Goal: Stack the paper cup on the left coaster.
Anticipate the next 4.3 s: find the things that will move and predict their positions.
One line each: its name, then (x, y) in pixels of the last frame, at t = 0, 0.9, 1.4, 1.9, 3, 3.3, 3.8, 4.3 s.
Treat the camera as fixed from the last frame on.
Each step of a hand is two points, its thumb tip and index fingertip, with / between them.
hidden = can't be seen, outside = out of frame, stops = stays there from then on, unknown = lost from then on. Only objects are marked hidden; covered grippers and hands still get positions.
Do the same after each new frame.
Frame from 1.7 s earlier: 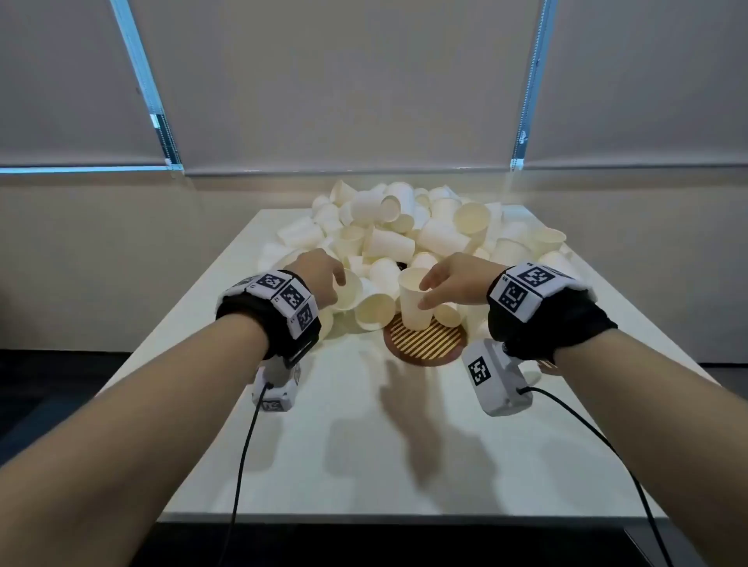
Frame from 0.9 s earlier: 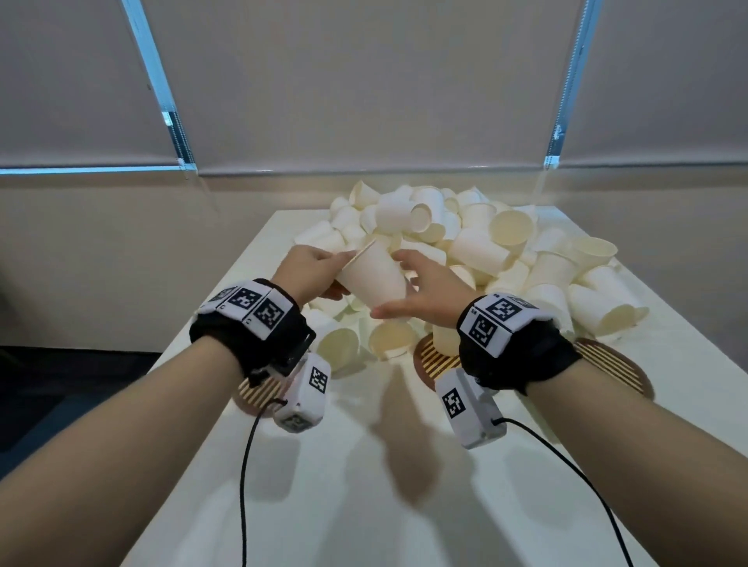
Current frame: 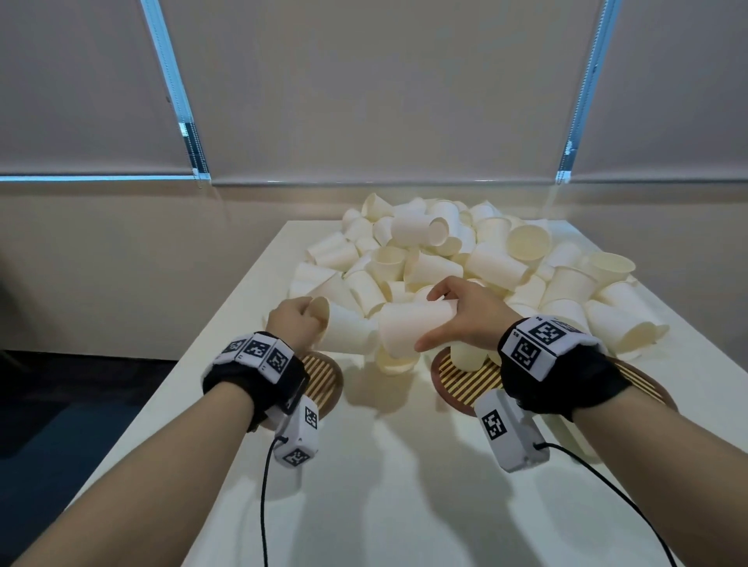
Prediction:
white paper cup: (415, 327) (245, 336) (258, 360) (261, 355) (261, 355) (261, 355) (261, 355) hidden
white paper cup: (342, 327) (292, 372) hidden hidden hidden hidden hidden hidden
white paper cup: (395, 360) (395, 360) (395, 360) (370, 364) (369, 258) (328, 263) (283, 299) (272, 368)
white paper cup: hidden hidden (295, 325) (295, 325) (320, 282) (314, 296) hidden hidden
left hand: (319, 307)/(322, 320) (284, 360)/(305, 336) (299, 384)/(295, 351) (278, 312)/(256, 336) (297, 262)/(304, 274) (297, 248)/(307, 284) (323, 298)/(301, 273) (312, 345)/(310, 322)
right hand: (415, 345)/(427, 298) (295, 346)/(313, 291) (359, 326)/(384, 316) (358, 342)/(376, 333) (349, 262)/(380, 232) (298, 297)/(321, 261) (271, 334)/(296, 298) (334, 364)/(340, 325)

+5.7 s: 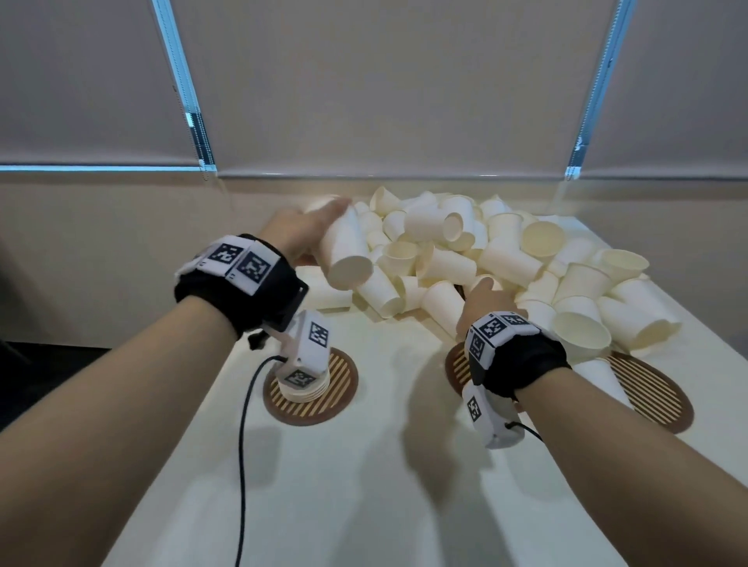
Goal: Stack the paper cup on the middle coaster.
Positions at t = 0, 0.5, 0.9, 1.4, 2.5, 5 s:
white paper cup: (485, 286) (473, 294) (503, 332) (510, 333) hidden hidden
white paper cup: (342, 244) (441, 334) (473, 337) (492, 318) (487, 354) (491, 353)
white paper cup: (580, 337) hidden hidden hidden (565, 348) hidden
white paper cup: (602, 380) (602, 380) (602, 380) (602, 380) (602, 380) (635, 365)
left hand: (349, 198)/(331, 216) (460, 360)/(426, 323) (498, 376)/(458, 339) (510, 315)/(479, 285) (491, 361)/(470, 316) (645, 363)/(613, 319)
right hand: (464, 315)/(480, 295) (506, 269)/(494, 249) (469, 309)/(475, 306) (510, 325)/(502, 327) (595, 344)/(585, 325) (647, 397)/(637, 388)

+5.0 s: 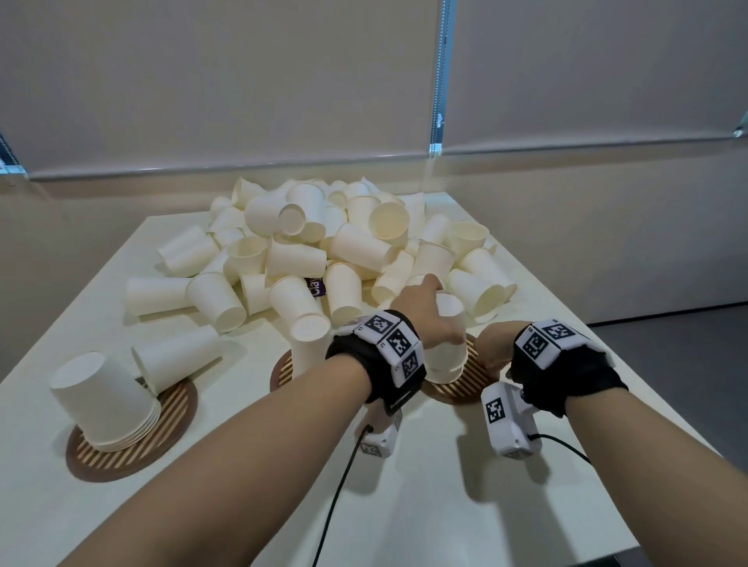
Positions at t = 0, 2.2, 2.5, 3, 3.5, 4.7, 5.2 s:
white paper cup: (445, 341) (450, 368) stops
white paper cup: hidden (371, 270) (357, 247) (330, 269) hidden hidden hidden
white paper cup: (178, 357) (220, 279) (275, 194) (299, 244) (316, 356) stops
white paper cup: (297, 260) (297, 260) (297, 260) (297, 260) (297, 260) (290, 254) (310, 244)
left hand: (467, 334)/(443, 294) (239, 308)/(203, 287) (274, 178)/(238, 163) (314, 235)/(271, 207) (350, 321)/(330, 306) (263, 236)/(265, 249) (256, 223)/(267, 240)
right hand: (480, 363)/(477, 354) (405, 255)/(401, 251) (389, 254)/(387, 248) (349, 250)/(338, 288) (377, 280)/(367, 286) (317, 279)/(336, 243) (307, 263)/(331, 238)

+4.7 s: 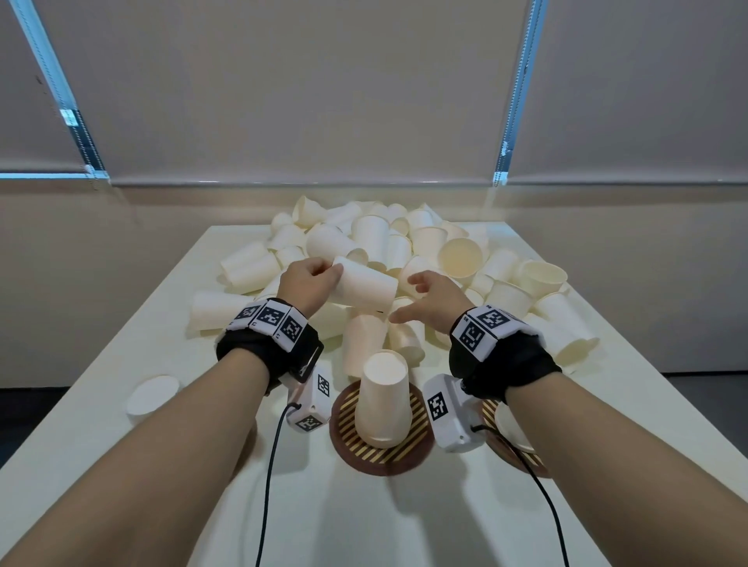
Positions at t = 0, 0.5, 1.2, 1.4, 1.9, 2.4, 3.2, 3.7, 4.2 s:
white paper cup: (363, 286) (389, 280) (424, 297) (433, 298) (424, 281) (433, 297) (409, 336) (388, 394) (383, 377)
white paper cup: (363, 341) (363, 341) (369, 347) (362, 313) (382, 235) (385, 264) hidden hidden hidden
white paper cup: hidden hidden hidden hidden (339, 343) (339, 343) (339, 343) (337, 335) (341, 284)
left hand: (337, 265)/(338, 280) (334, 253)/(341, 270) (365, 373)/(347, 337) (361, 326)/(341, 303) (387, 268)/(350, 206) (367, 224)/(360, 231) (313, 296)/(322, 308) (327, 338)/(313, 337) (317, 256)/(330, 255)
right hand: (391, 317)/(410, 278) (385, 301)/(408, 274) (433, 316)/(450, 281) (439, 318)/(457, 283) (430, 314)/(440, 265) (425, 326)/(443, 275) (383, 335)/(408, 269) (357, 388)/(367, 337) (332, 292)/(356, 258)

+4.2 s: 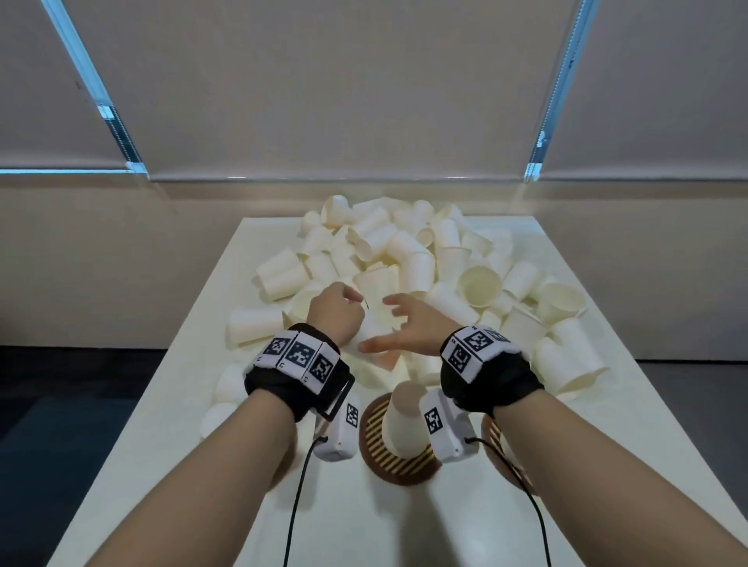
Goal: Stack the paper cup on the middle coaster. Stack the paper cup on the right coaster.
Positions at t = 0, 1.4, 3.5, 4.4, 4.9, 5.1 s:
white paper cup: (369, 332) (428, 338) (411, 418) stops
white paper cup: (423, 366) (383, 338) hidden hidden hidden hidden
white paper cup: hidden (360, 393) (328, 331) (198, 382) (251, 397) (269, 381)
white paper cup: (231, 383) hidden (264, 374) (213, 418) hidden hidden
left hand: (349, 303)/(360, 298) (394, 372)/(397, 306) (246, 332)/(237, 348) (192, 389)/(192, 393) (254, 370)/(247, 393) (267, 335)/(266, 358)
right hand: (362, 347)/(383, 301) (426, 365)/(416, 313) (325, 369)/(348, 316) (175, 406)/(197, 346) (248, 400)/(246, 358) (275, 386)/(270, 343)

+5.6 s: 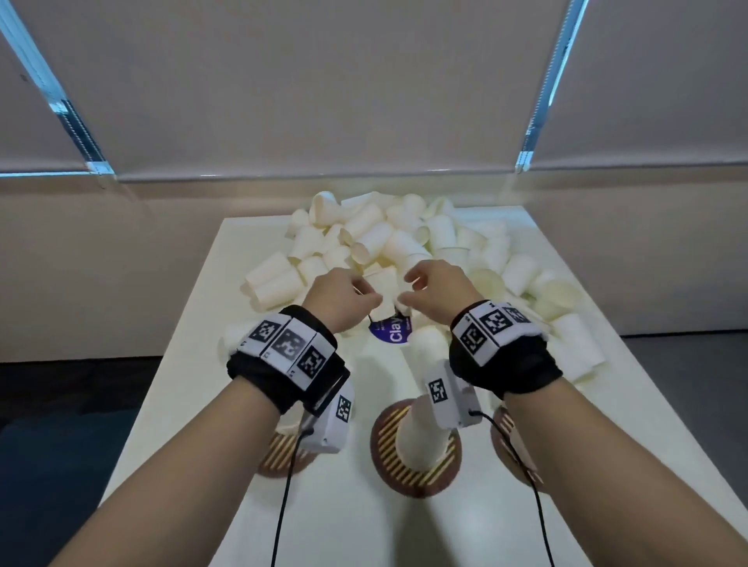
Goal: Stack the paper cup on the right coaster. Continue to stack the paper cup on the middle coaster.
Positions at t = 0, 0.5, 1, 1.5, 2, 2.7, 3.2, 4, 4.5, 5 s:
white paper cup: (450, 313) (450, 313) (452, 322) (435, 319) (409, 333) (438, 307) (446, 393) (415, 391) (406, 386) (397, 380)
white paper cup: (485, 285) (485, 285) (481, 285) (483, 284) (469, 264) (446, 308) hidden hidden hidden hidden
left hand: (378, 292)/(372, 297) (437, 311)/(427, 289) (443, 300)/(438, 304) (428, 277)/(411, 307) (435, 326)/(403, 288) (459, 340)/(436, 265) (473, 392)/(465, 352) (415, 399)/(426, 361) (511, 343)/(498, 343) (523, 370)/(483, 351)
right hand: (402, 295)/(406, 278) (474, 309)/(470, 291) (475, 304)/(461, 273) (473, 299)/(463, 266) (493, 258)/(495, 256) (434, 314)/(429, 321) (482, 352)/(485, 362) (506, 402)/(501, 390) (542, 350)/(541, 327) (520, 358)/(521, 351)

